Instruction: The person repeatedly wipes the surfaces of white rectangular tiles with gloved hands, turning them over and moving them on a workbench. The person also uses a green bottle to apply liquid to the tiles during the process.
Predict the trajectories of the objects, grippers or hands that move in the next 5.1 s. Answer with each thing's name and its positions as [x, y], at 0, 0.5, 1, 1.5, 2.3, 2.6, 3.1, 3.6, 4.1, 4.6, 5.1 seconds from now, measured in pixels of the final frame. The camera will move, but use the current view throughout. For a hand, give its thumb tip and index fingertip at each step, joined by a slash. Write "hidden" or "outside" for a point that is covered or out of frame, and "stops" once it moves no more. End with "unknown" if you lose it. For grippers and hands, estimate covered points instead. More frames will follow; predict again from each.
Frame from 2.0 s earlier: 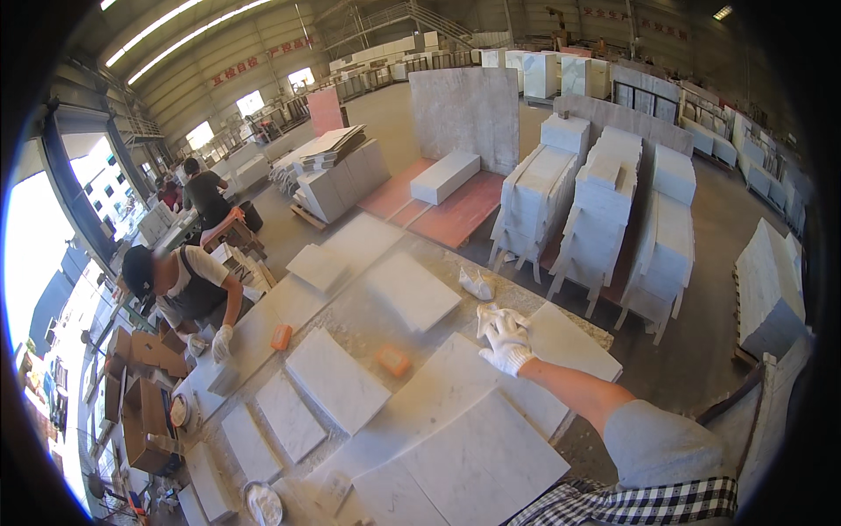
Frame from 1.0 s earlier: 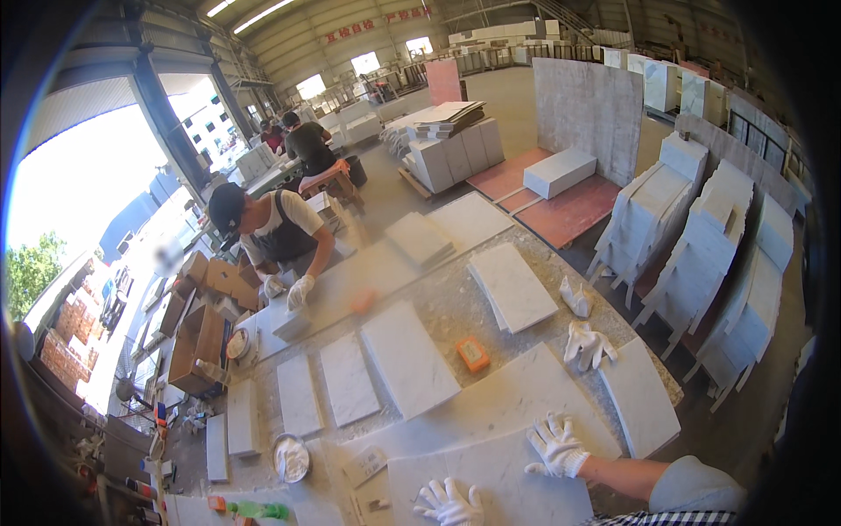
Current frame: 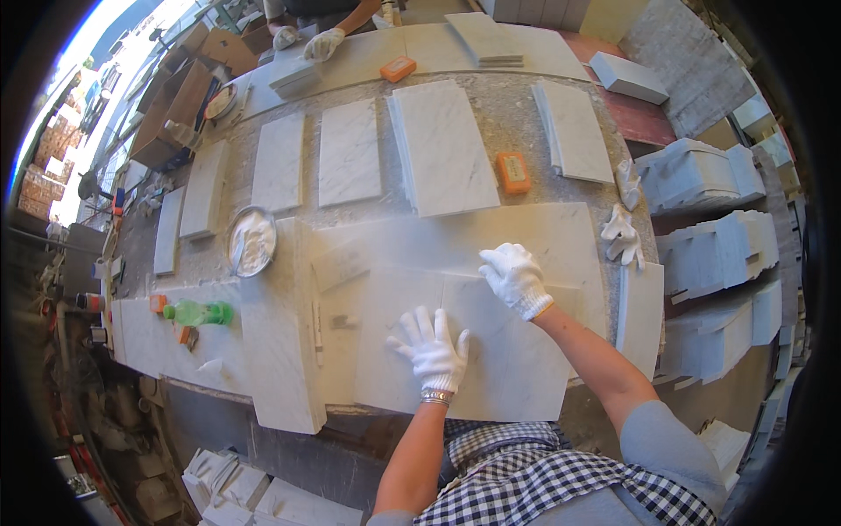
white rectangular marble tile: [539, 352] [539, 352] [539, 352] [539, 352] [539, 352] [539, 352] [539, 352] [539, 352] [532, 349] [545, 350] [472, 346]
small gray sanding block: [344, 322] [408, 315] [480, 306] [575, 348] [564, 326] [567, 311] [566, 317] [384, 313] [343, 309] stops
left hand: [463, 337]/[436, 314] [463, 337]/[440, 314] [455, 335]/[432, 314] [441, 333]/[417, 309] [441, 335]/[418, 310] unknown
right hand: [480, 273]/[479, 261] [349, 322]/[347, 318] [493, 314]/[473, 302] [577, 358]/[577, 346] [561, 333]/[561, 325] [564, 323]/[565, 317] [566, 329]/[567, 318] [425, 347]/[421, 319] [555, 388]/[565, 384] [559, 382]/[553, 384] [482, 375]/[484, 381]

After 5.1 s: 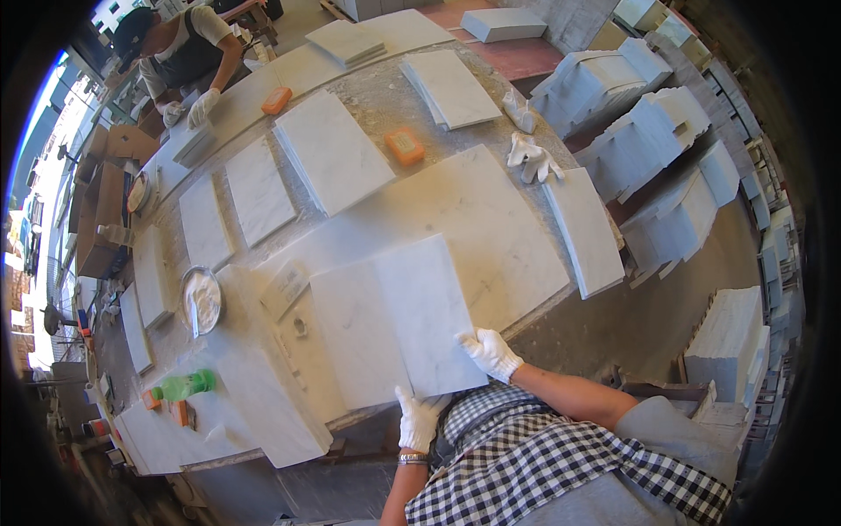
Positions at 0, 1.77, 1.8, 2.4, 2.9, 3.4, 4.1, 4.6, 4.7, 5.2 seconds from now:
white rectangular marble tile: [431, 316] [601, 264] [600, 262] [586, 227] stops
white rectangular marble tile: [426, 322] [592, 267] [591, 266] hidden hidden hidden hidden hidden hidden hidden
white rectangular marble tile: [334, 150] [334, 150] [334, 150] [334, 150] [334, 150] [328, 146] [464, 308] [437, 316] [436, 315] [430, 317]
loose white work gloves: [532, 158] [531, 155] [531, 153] [505, 146] [516, 148] stops
left hand: [438, 408]/[441, 394] [541, 181]/[531, 185] [536, 172]/[527, 176] [516, 174]/[499, 174] [396, 220]/[402, 215] [336, 189]/[344, 181] [469, 386]/[465, 377] [438, 380]/[454, 381] [438, 380]/[452, 381] [411, 403]/[415, 395]
right hand: [453, 338]/[461, 344] [610, 263]/[601, 271] [609, 262]/[600, 270] [610, 214]/[617, 217] [566, 252]/[567, 251] [512, 283]/[513, 282] [487, 285]/[485, 281] [452, 294]/[461, 300] [447, 295]/[472, 299] [471, 292]/[476, 294]

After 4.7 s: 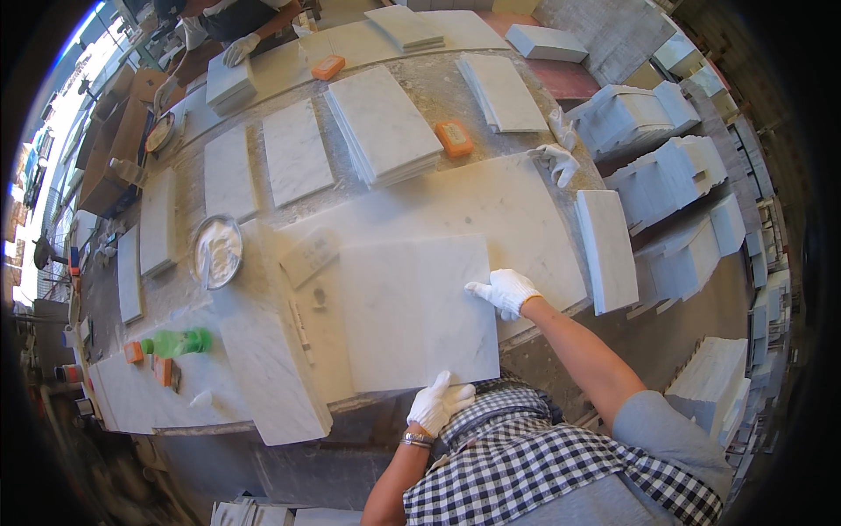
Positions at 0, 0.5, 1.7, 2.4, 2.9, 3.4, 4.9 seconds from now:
small thin scraper blade: hidden hidden hidden hidden [372, 296] [372, 296] [361, 259]
left hand: [446, 374]/[458, 378] [417, 394]/[421, 386] [389, 378]/[360, 353] [385, 371]/[360, 348] [381, 374]/[357, 349] unknown
right hand: [471, 291]/[491, 299] [495, 291]/[498, 294] [423, 334]/[413, 287] [510, 310]/[529, 266] [459, 269]/[471, 223] [462, 321]/[479, 268] [371, 280]/[369, 262]

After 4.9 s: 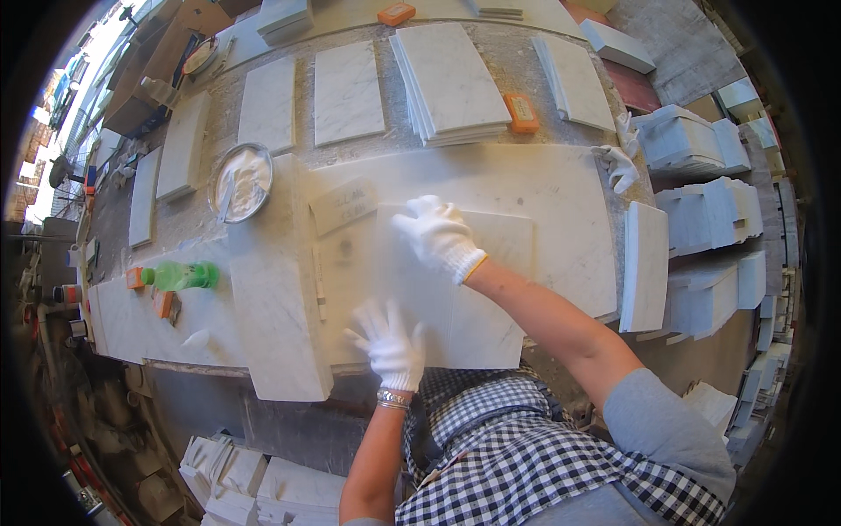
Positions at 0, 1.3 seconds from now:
small thin scraper blade: [398, 217] [461, 276]
right hand: [406, 242]/[408, 222] [472, 280]/[466, 273]

